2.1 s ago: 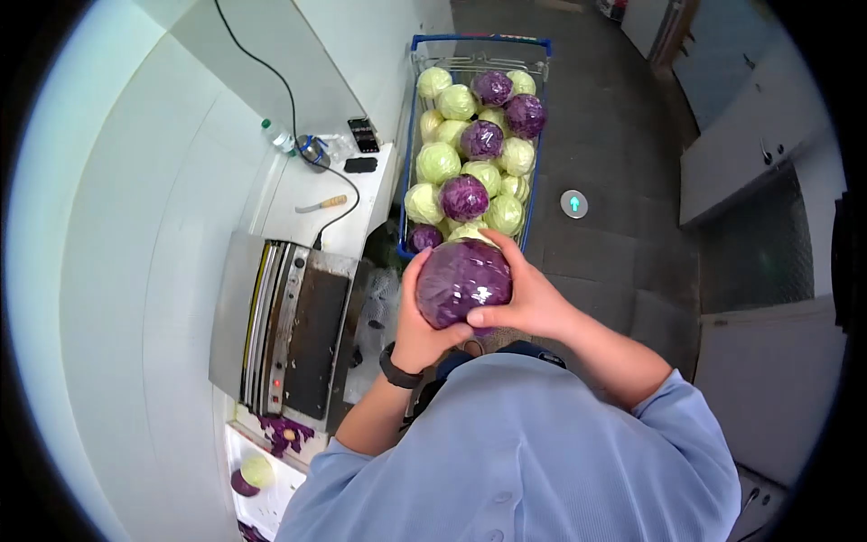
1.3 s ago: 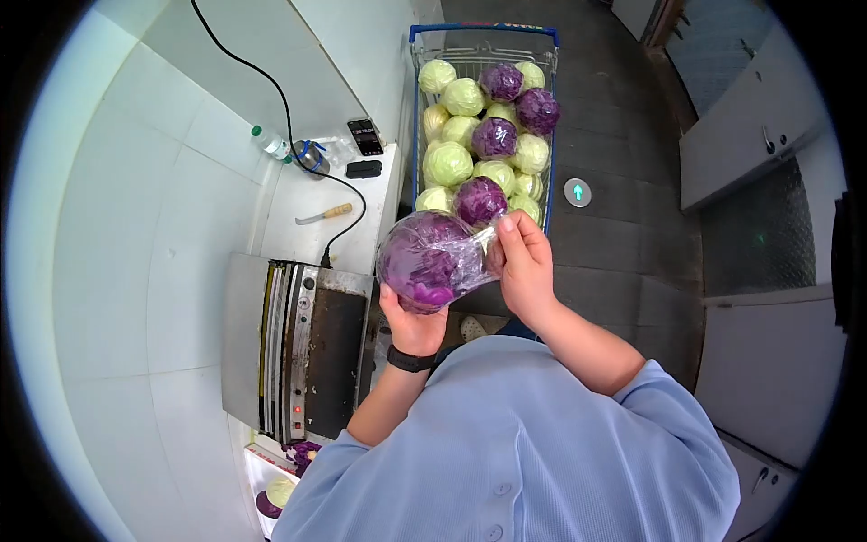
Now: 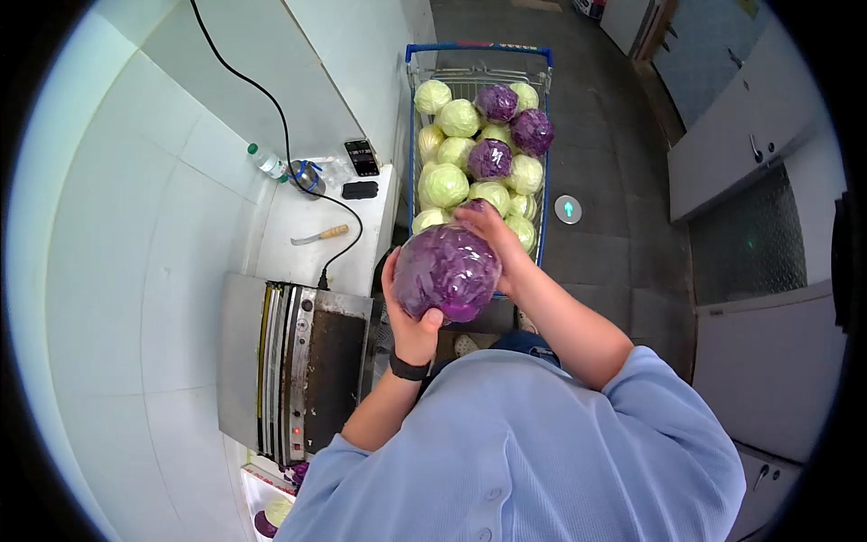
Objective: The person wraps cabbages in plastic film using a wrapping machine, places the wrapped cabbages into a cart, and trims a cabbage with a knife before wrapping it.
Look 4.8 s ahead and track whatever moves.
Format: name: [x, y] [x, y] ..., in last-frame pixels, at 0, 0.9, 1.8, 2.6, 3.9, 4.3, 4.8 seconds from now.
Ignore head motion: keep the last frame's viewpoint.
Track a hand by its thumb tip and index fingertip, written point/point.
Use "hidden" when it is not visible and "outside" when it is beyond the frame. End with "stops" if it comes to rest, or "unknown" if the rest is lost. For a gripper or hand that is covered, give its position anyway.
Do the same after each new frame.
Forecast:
film-wrapped purple cabbage: [446, 274] [433, 251] [425, 134] [422, 134] hidden hidden hidden
left hand: [447, 316]/[394, 251] [413, 250]/[407, 232] [429, 147]/[406, 126] [430, 147]/[404, 132] outside [585, 541]/[567, 532] outside
right hand: [490, 199]/[447, 216] [445, 265]/[434, 216] [442, 149]/[426, 112] [437, 147]/[418, 117] [506, 529]/[526, 524] outside outside

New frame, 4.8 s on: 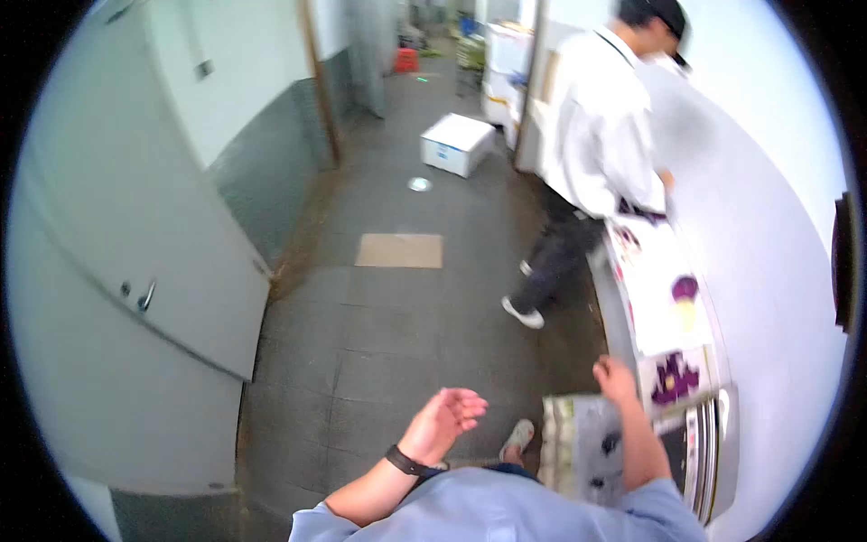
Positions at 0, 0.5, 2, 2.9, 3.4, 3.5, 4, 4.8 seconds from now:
pale green cabbage: [685, 313] [688, 310] [673, 448] [736, 471] [741, 451] stops
left hand: [441, 390]/[473, 395] [611, 349]/[617, 359] [680, 438]/[703, 429] [678, 450]/[681, 444] [682, 480]/[686, 470] [686, 481]/[691, 470] [734, 442]/[749, 425] [732, 453]/[744, 436]
right hand: [596, 368]/[600, 362] [696, 316]/[706, 312] [675, 472]/[676, 449] [726, 479]/[753, 472] [733, 464]/[758, 444] [730, 464]/[758, 442] [730, 471]/[750, 460] [737, 476]/[748, 467]

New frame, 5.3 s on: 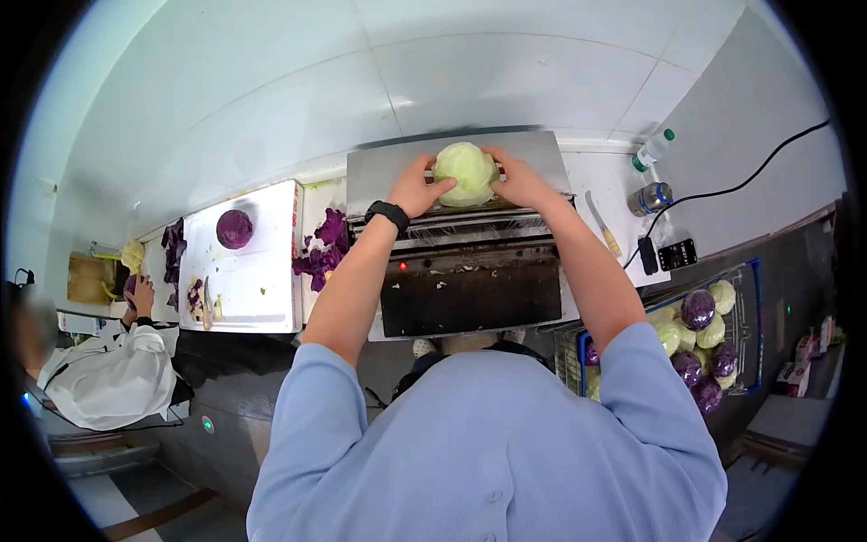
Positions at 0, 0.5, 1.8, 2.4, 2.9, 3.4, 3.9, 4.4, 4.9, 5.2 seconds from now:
pale green cabbage: [463, 175] [474, 172] [481, 171] stops
clear plastic film: hidden hidden [490, 228] [486, 225] [486, 224] [488, 226] [491, 258] [496, 238] [474, 153] [475, 167]
left hand: [454, 182]/[436, 160] [465, 177]/[448, 157] [407, 239]/[408, 239] [406, 233]/[407, 229] [408, 231]/[409, 222] [412, 234]/[410, 231] [404, 290]/[403, 284] [362, 261]/[359, 255] [401, 115]/[399, 120] [411, 134]/[407, 136]
right hand: [492, 182]/[483, 149] [503, 178]/[494, 147] [578, 228]/[576, 221] [561, 227]/[560, 224] [562, 221]/[561, 216] [560, 220]/[562, 217] [589, 268]/[592, 264] [645, 243]/[647, 240] [527, 105]/[532, 108] [523, 129]/[530, 131]

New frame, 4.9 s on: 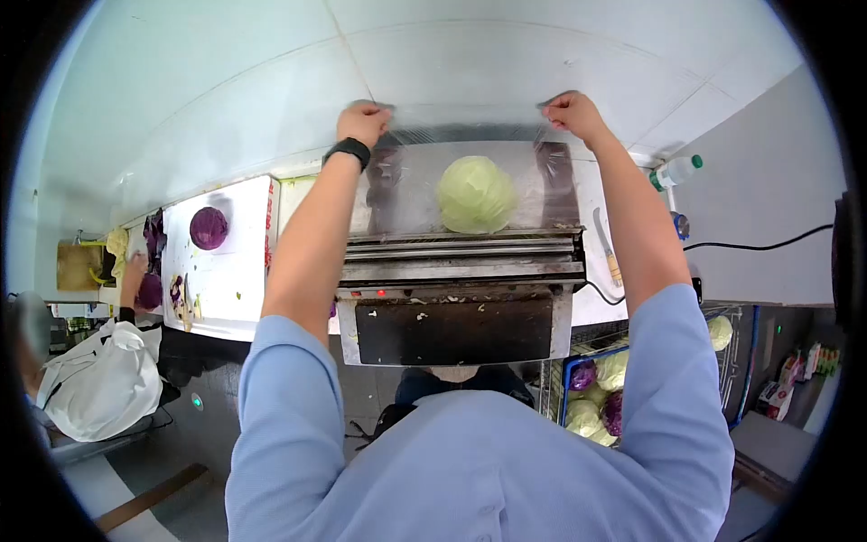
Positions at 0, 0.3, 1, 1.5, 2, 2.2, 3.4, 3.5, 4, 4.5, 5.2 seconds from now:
pale green cabbage: [475, 195] [475, 195] [478, 195] [479, 196] [478, 197] [478, 198] [479, 289] [480, 302] [481, 327] [478, 338] [461, 409]
clear plastic film: [471, 165] [472, 179] [478, 195] [481, 200] [478, 201] [479, 202] [479, 282] [479, 291] [480, 305] [478, 309] [445, 410]
left hand: [387, 113]/[385, 119] [398, 136]/[393, 137] [463, 164]/[464, 155] [451, 152]/[442, 154] [454, 154]/[451, 170] [458, 159]/[449, 170] [459, 253]/[462, 261] [459, 275]/[456, 278] [467, 356]/[447, 297] [466, 367]/[445, 313] [407, 407]/[406, 400]
right hand: [541, 112]/[547, 115] [532, 137]/[540, 139] [477, 158]/[473, 152] [533, 145]/[528, 145] [506, 157]/[502, 167] [493, 177]/[503, 154] [476, 329]/[499, 249] [476, 338]/[500, 258] [476, 361]/[500, 286] [475, 370]/[493, 301] [475, 420]/[478, 383]

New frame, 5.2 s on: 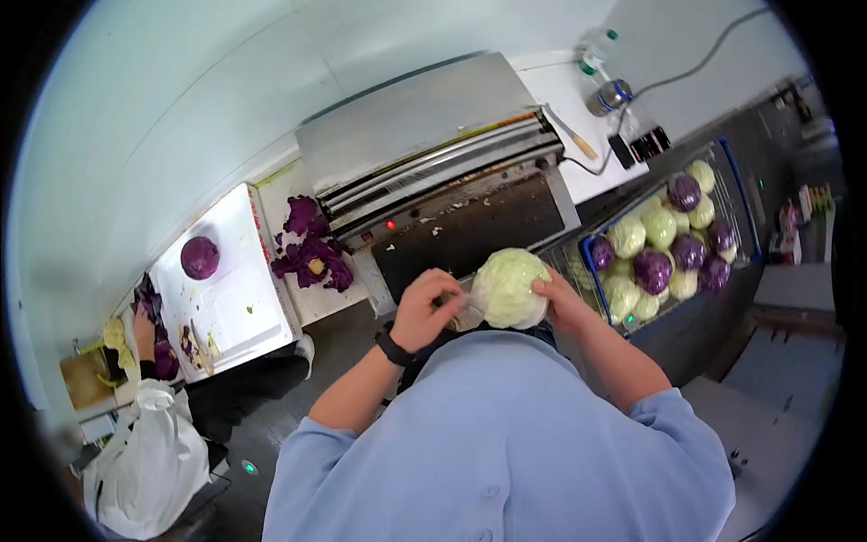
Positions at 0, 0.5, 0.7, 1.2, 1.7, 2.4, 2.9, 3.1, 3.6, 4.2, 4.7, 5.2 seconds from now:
pale green cabbage: [512, 289] [587, 343] [623, 372] [666, 409] [676, 414] [652, 363] [654, 378] [658, 382] [667, 387] [653, 374] [629, 341] [638, 327]
clear plastic film: [499, 291] [585, 345] [627, 375] [667, 410] [678, 415] [668, 378] [659, 382] [659, 382] [666, 386] [652, 374] [634, 343] [642, 329]
left hand: [462, 303]/[458, 295] [561, 323]/[556, 322] [594, 331]/[593, 322] [682, 396]/[680, 359] [659, 364]/[663, 337] [640, 373]/[633, 330] [632, 399]/[639, 349] [639, 401]/[645, 351] [640, 419]/[628, 342] [649, 393]/[640, 324] [623, 335]/[621, 287] [625, 284]/[631, 289]
right hand: [532, 284]/[515, 263] [626, 353]/[591, 317] [660, 387]/[626, 346] [672, 433]/[679, 364] [680, 440]/[695, 373] [698, 395]/[696, 391] [696, 363]/[682, 371] [694, 358]/[678, 370] [709, 388]/[696, 359] [687, 338]/[664, 328] [637, 384]/[649, 300] [636, 373]/[677, 305]

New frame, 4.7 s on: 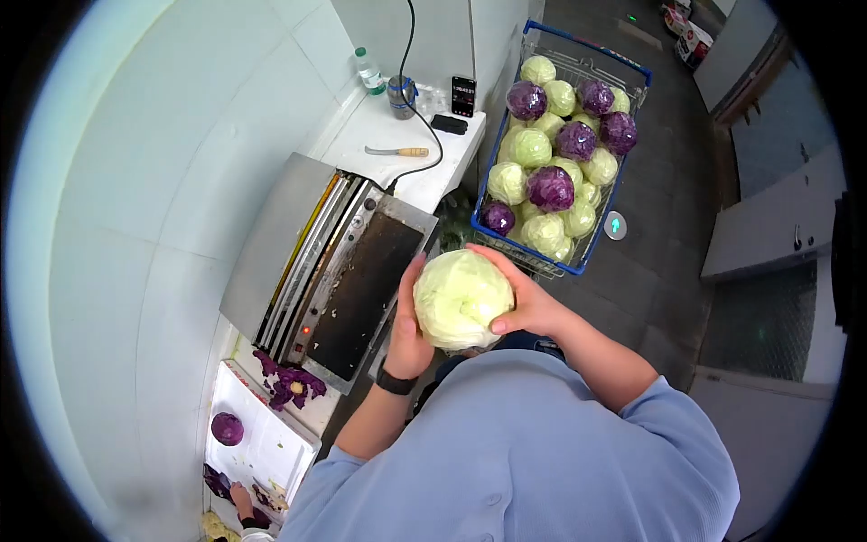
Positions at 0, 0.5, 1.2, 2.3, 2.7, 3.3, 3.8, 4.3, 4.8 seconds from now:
pale green cabbage: [462, 299] [494, 272] [604, 182] [605, 182] [595, 186] stops
unwrapped purple cabbage: [226, 428] [226, 428] [226, 428] [226, 428] [226, 428] [224, 429] [229, 431] [277, 374] [324, 260]
clear plastic film: [462, 299] [497, 270] [609, 179] [607, 179] hidden hidden hidden hidden hidden
left hand: [405, 312]/[425, 262] [444, 251]/[476, 243] [549, 210]/[541, 213] [560, 241]/[558, 244] [494, 282]/[498, 277] [231, 423]/[218, 429] [225, 426]/[207, 436] [241, 404]/[264, 365] [260, 316]/[252, 300]
right hand: [485, 334]/[465, 248] [512, 316]/[508, 222] [601, 198]/[626, 169] [577, 182]/[583, 171] [515, 209]/[512, 211] [392, 399]/[392, 391] [376, 400]/[379, 391] [273, 410]/[248, 365] [340, 221]/[315, 246]

